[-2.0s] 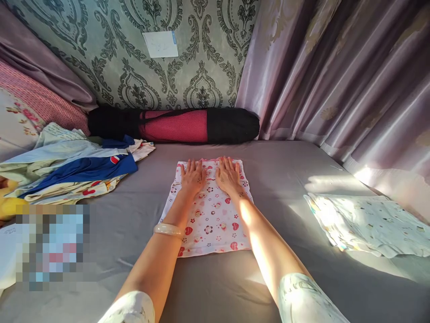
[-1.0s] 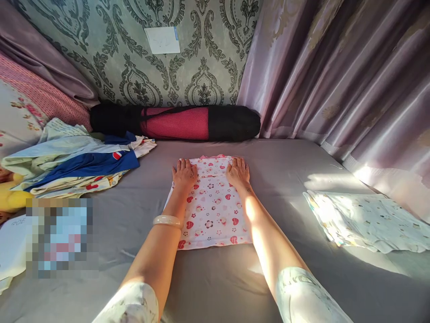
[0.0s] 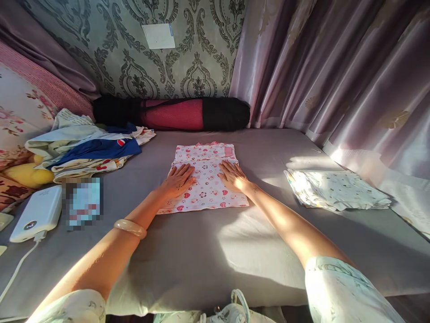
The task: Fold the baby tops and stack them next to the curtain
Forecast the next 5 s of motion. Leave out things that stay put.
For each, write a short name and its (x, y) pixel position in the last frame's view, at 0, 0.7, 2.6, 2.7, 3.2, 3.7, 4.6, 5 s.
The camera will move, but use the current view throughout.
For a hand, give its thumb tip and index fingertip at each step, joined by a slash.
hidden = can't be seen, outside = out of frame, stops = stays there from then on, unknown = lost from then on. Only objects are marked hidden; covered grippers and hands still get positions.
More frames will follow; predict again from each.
white baby top with pink print and pink collar: (204, 177) (204, 177) (203, 178) (203, 177) (203, 178) (203, 175) (205, 159) (204, 156)
left hand: (193, 177)/(194, 168) (204, 201)/(203, 184) (197, 209)/(195, 213) (197, 208)/(195, 213) (200, 207)/(198, 205) (161, 201)/(170, 199) (172, 149)/(174, 150) (174, 144)/(174, 146)

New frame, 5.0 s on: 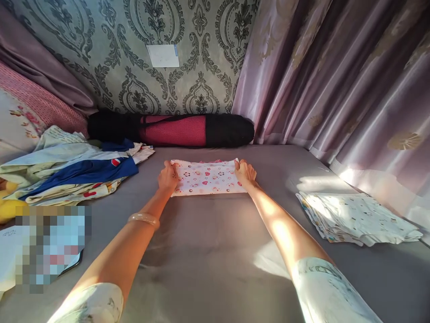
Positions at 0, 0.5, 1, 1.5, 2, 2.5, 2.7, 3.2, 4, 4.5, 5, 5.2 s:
left hand: (175, 165)/(174, 166) (176, 166)/(172, 167) (182, 166)/(175, 166) (203, 173)/(201, 165) (205, 175)/(204, 167) (210, 175)/(208, 168) (213, 179)/(211, 170) (212, 178)/(208, 170) (198, 173)/(191, 167) (186, 171)/(178, 166) (193, 171)/(187, 164) (202, 175)/(197, 168)
right hand: (237, 162)/(239, 165) (236, 164)/(239, 167) (237, 161)/(241, 163) (208, 174)/(206, 165) (208, 175)/(206, 167) (216, 173)/(214, 164) (218, 174)/(216, 165) (220, 172)/(219, 163) (226, 170)/(228, 163) (229, 169)/(231, 164) (215, 171)/(217, 163) (206, 177)/(206, 168)

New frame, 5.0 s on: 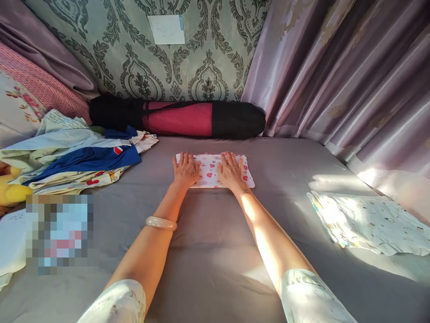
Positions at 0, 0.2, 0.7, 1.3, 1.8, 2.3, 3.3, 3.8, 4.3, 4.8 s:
left hand: (198, 163)/(191, 155) (206, 168)/(202, 160) (204, 166)/(203, 161) (178, 158)/(181, 152) (172, 157)/(176, 152) (169, 159)/(174, 152) (169, 157)/(173, 151) (186, 157)/(190, 151) (207, 167)/(205, 160) (205, 166)/(202, 159)
right hand: (221, 164)/(223, 155) (211, 170)/(211, 161) (210, 170)/(211, 161) (198, 165)/(202, 156) (187, 163)/(191, 155) (186, 164)/(190, 156) (175, 174)/(177, 163) (199, 166)/(200, 156) (213, 167)/(213, 158) (227, 162)/(233, 155)

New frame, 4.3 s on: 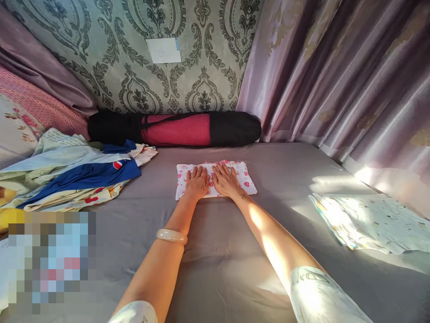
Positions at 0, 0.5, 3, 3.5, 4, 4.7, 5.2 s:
white baby top with pink print and pink collar: (215, 179) (215, 179) (214, 181) (215, 178) (222, 191) (225, 169) (222, 196)
left hand: (208, 176)/(205, 169) (206, 175)/(202, 168) (196, 171)/(193, 167) (193, 169)/(191, 164) (184, 184)/(183, 180) (186, 166)/(190, 160) (178, 209)/(192, 202)
right hand: (214, 176)/(213, 167) (227, 170)/(232, 162) (239, 169)/(238, 164) (242, 167)/(240, 163) (257, 175)/(260, 172) (267, 166)/(257, 161) (267, 202)/(254, 199)

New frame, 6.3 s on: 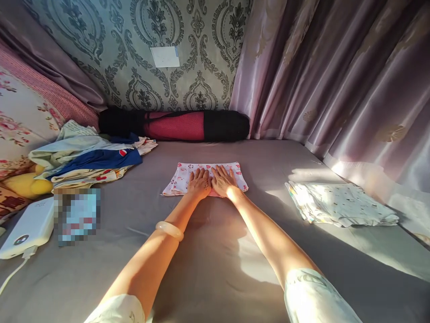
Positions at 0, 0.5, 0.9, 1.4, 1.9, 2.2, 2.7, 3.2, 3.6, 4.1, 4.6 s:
left hand: (210, 178)/(209, 171) (210, 177)/(208, 170) (207, 176)/(202, 169) (204, 174)/(199, 167) (195, 172)/(188, 167) (195, 172)/(189, 167) (195, 173)/(190, 169) (192, 171)/(191, 166) (181, 163)/(185, 158) (171, 163)/(173, 159) (166, 163)/(167, 159)
right hand: (214, 177)/(212, 168) (215, 177)/(213, 168) (219, 175)/(220, 167) (223, 172)/(223, 165) (229, 171)/(234, 166) (229, 170)/(233, 166) (215, 172)/(219, 166) (201, 171)/(204, 164) (199, 172)/(203, 166) (187, 171)/(191, 165) (176, 171)/(181, 164)

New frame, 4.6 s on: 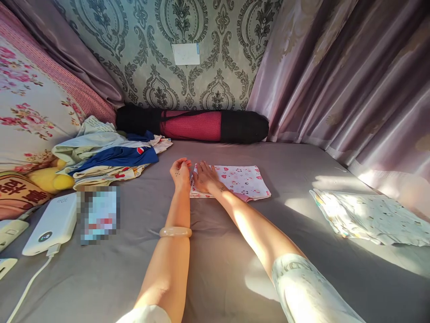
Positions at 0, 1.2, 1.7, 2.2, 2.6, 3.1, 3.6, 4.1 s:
left hand: (185, 163)/(186, 160) (223, 179)/(217, 170) (225, 175)/(222, 167) (226, 175)/(224, 169) (223, 175)/(220, 170) (220, 173)/(216, 168) (211, 173)/(207, 168) (212, 173)/(206, 168)
right hand: (194, 172)/(198, 165) (228, 179)/(226, 169) (231, 175)/(229, 167) (231, 176)/(228, 169) (238, 175)/(237, 168) (242, 172)/(241, 166) (247, 172)/(249, 168) (246, 173)/(247, 168)

